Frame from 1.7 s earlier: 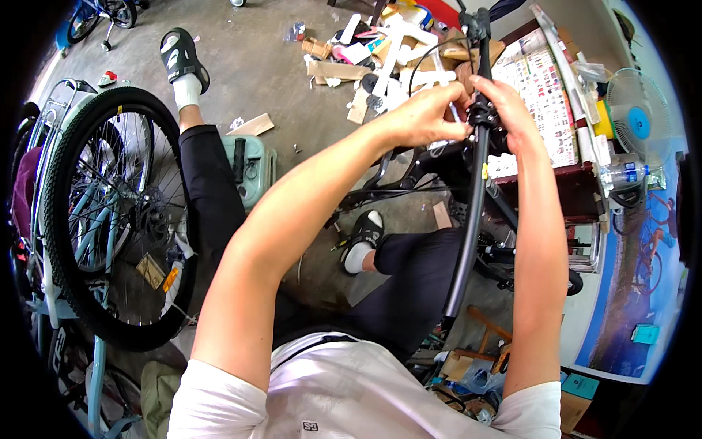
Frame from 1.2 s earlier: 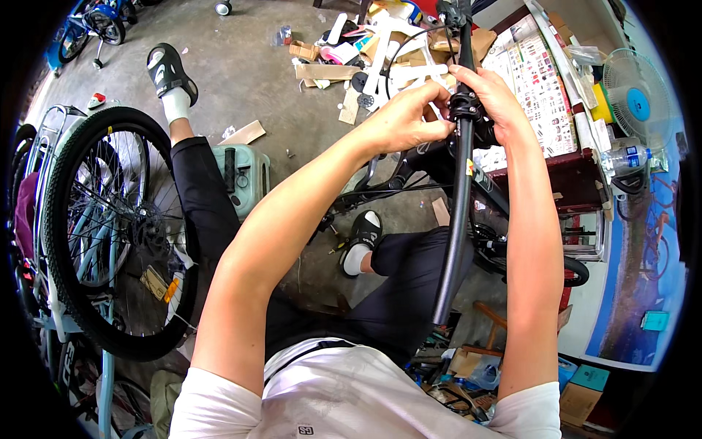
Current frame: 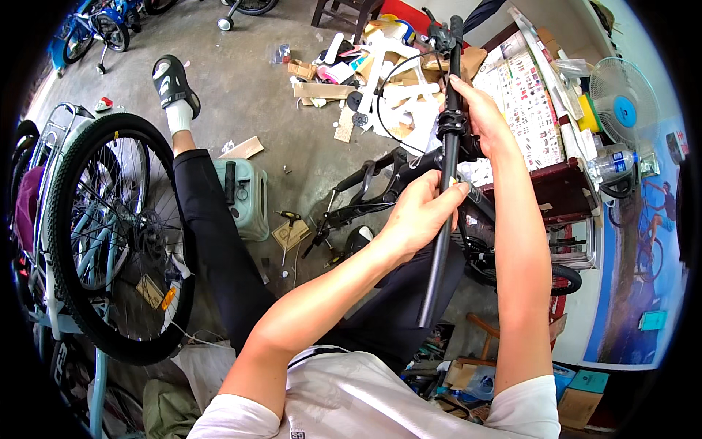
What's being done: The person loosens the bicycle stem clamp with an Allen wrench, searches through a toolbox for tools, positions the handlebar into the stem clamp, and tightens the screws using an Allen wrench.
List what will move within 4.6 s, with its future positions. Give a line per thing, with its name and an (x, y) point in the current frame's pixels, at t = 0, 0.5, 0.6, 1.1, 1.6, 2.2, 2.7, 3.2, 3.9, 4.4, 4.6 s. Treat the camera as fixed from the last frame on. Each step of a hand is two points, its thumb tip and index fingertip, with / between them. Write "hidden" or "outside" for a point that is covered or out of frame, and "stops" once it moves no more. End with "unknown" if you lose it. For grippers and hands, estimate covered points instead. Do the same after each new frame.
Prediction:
black bicycle handlebar: (452, 143) (453, 141) (452, 140) (456, 141) (453, 143) (448, 143) (449, 146) (448, 148) (463, 151) (454, 161) (453, 149)
left hand: (467, 186)/(459, 194) (440, 157)/(438, 163) (437, 149)/(427, 133) (440, 143)/(439, 125) (447, 168)/(444, 184) (469, 199)/(456, 208) (468, 205)/(455, 214) (464, 215)/(456, 218) (415, 237)/(412, 231) (451, 274)/(447, 269) (443, 290)/(444, 281)
right hand: (449, 78)/(446, 97) (448, 80)/(443, 98) (448, 80)/(444, 98) (448, 80)/(443, 98) (447, 84)/(445, 101) (442, 81)/(440, 102) (444, 85)/(442, 104) (475, 81)/(468, 88) (461, 327)/(459, 324) (484, 107)/(483, 93) (458, 101)/(444, 95)

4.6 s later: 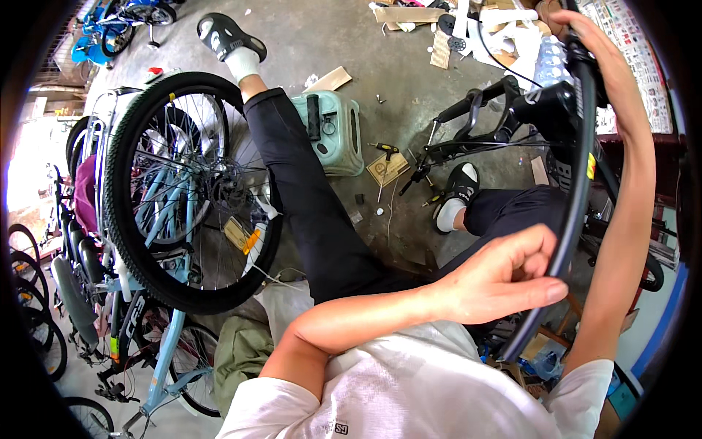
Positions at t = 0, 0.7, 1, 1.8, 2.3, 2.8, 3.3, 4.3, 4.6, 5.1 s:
black bicycle handlebar: (587, 93) (651, 100) (588, 104) (583, 89) (585, 89) (579, 93) (581, 77) (573, 85) (586, 92) (591, 90)
black and yellow T-handle Allen wrench: (387, 156) (397, 152) (398, 140) outside outside outside outside outside outside outside
left hand: (554, 282)/(557, 267) (398, 166)/(392, 166) (395, 152)/(388, 151) outside outside outside outside outside outside outside
right hand: (584, 31)/(564, 21) (634, 40)/(617, 43) (583, 50)/(571, 53) (577, 31)/(563, 39) (579, 31)/(566, 39) (574, 36)/(559, 32) (579, 29)/(571, 38) (563, 28)/(552, 35) (581, 36)/(569, 44) (594, 34)/(574, 47)

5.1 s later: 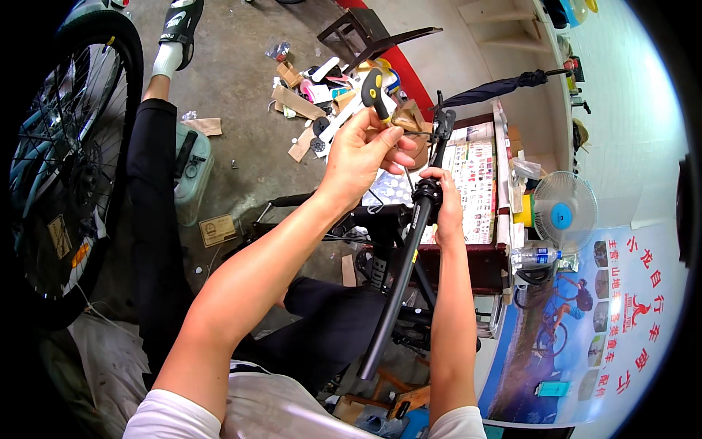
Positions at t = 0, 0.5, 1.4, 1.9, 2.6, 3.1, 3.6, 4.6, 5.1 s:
black bicycle handlebar: (423, 209) (425, 210) (423, 209) (410, 210) (410, 209) (413, 210) (418, 216) (428, 232) (430, 230)
black and yellow T-handle Allen wrench: (387, 121) (381, 113) (386, 107) (362, 223) (363, 276) (366, 282) (377, 300) (384, 340) (387, 345)
left hand: (398, 128)/(396, 132) (391, 116)/(387, 122) (401, 118)/(404, 125) (376, 240)/(375, 247) (378, 308)/(367, 309) (382, 311)/(371, 314) (400, 333)/(380, 331) (402, 360)/(389, 366) (402, 362)/(389, 368)
right hand: (444, 174)/(423, 179) (448, 175)/(423, 182) (448, 174)/(423, 177) (441, 173)/(412, 177) (438, 171)/(409, 168) (437, 181)/(420, 170) (412, 228)/(433, 188) (416, 239)/(434, 219) (416, 236)/(426, 214)

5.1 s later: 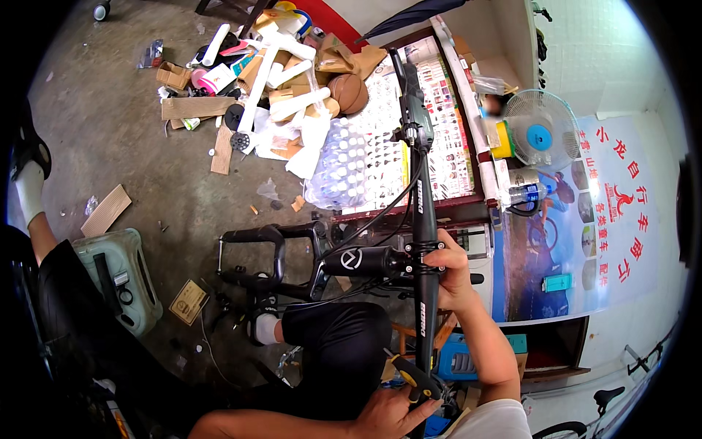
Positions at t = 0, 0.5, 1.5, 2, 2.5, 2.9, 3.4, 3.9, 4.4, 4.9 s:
black bicycle handlebar: (426, 258) (422, 267) (401, 285) (398, 283) (405, 287) (406, 289) (374, 264) (400, 256) (407, 256) (406, 255)
black and yellow T-handle Allen wrench: (416, 389) (408, 380) (359, 410) (351, 418) (362, 420) (365, 421) (242, 377) (326, 184) (332, 145) (356, 154)
left hand: (436, 406)/(425, 405) (434, 396)/(416, 403) (394, 413)/(374, 395) (384, 409)/(365, 408) (388, 416)/(376, 413) (389, 420)/(379, 414) (258, 378)/(257, 372) (357, 204)/(365, 203) (369, 163)/(373, 176) (398, 183)/(383, 170)
right hand: (411, 272)/(421, 257) (407, 263)/(424, 248) (384, 239)/(389, 219) (373, 243)/(386, 225) (375, 242)/(389, 225) (377, 243)/(389, 225) (391, 240)/(394, 227) (397, 240)/(411, 225) stops

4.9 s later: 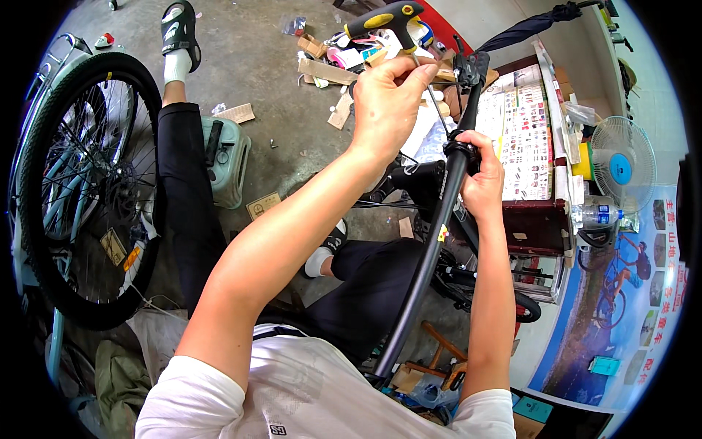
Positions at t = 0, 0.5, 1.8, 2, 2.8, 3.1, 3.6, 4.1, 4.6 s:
black bicycle handlebar: (455, 172) (456, 171) (449, 169) (442, 167) (438, 165) stops
black and yellow T-handle Allen wrench: (410, 50) (410, 49) (403, 40) (408, 43) (400, 49) (394, 48) (381, 59) (381, 48) (422, 40)
left hand: (433, 68)/(430, 70) (431, 67)/(433, 63) (429, 58)/(429, 53) (434, 66)/(434, 59) (428, 70)/(424, 53) (419, 68)/(397, 48) (340, 43)/(333, 49) (387, 22)/outside outside

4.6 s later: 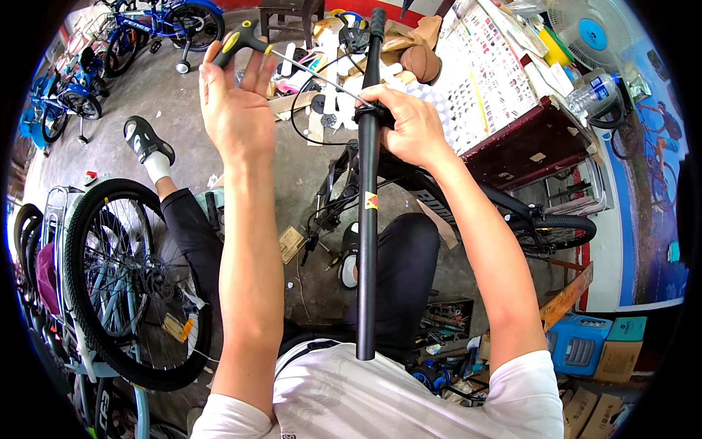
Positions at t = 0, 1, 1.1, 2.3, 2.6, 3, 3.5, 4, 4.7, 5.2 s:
black bicycle handlebar: (369, 136) (364, 136) (364, 137) (367, 135) (368, 136) (395, 129) (420, 117) (431, 110) (419, 122) (397, 132)
black and yellow T-handle Allen wrench: (272, 52) (259, 71) (258, 72) (259, 78) (214, 55) (256, 112) (251, 116) (259, 100) (253, 91) (270, 64)
left hand: (202, 65)/(221, 43) (229, 61)/(226, 34) (232, 62)/(227, 37) (234, 67)/(243, 29) (189, 53)/(186, 32) (232, 98)/(226, 77) (223, 98)/(219, 85) (249, 97)/(246, 96) (241, 74)/(227, 58) (219, 75)/(239, 47)
right hand: (382, 123)/(366, 100) (378, 124)/(361, 99) (378, 124)/(361, 99) (377, 123)/(363, 100) (373, 123)/(362, 101) (389, 122)/(381, 102) (397, 120)/(404, 91) (414, 114)/(417, 88) (400, 121)/(403, 96) (386, 120)/(382, 98)

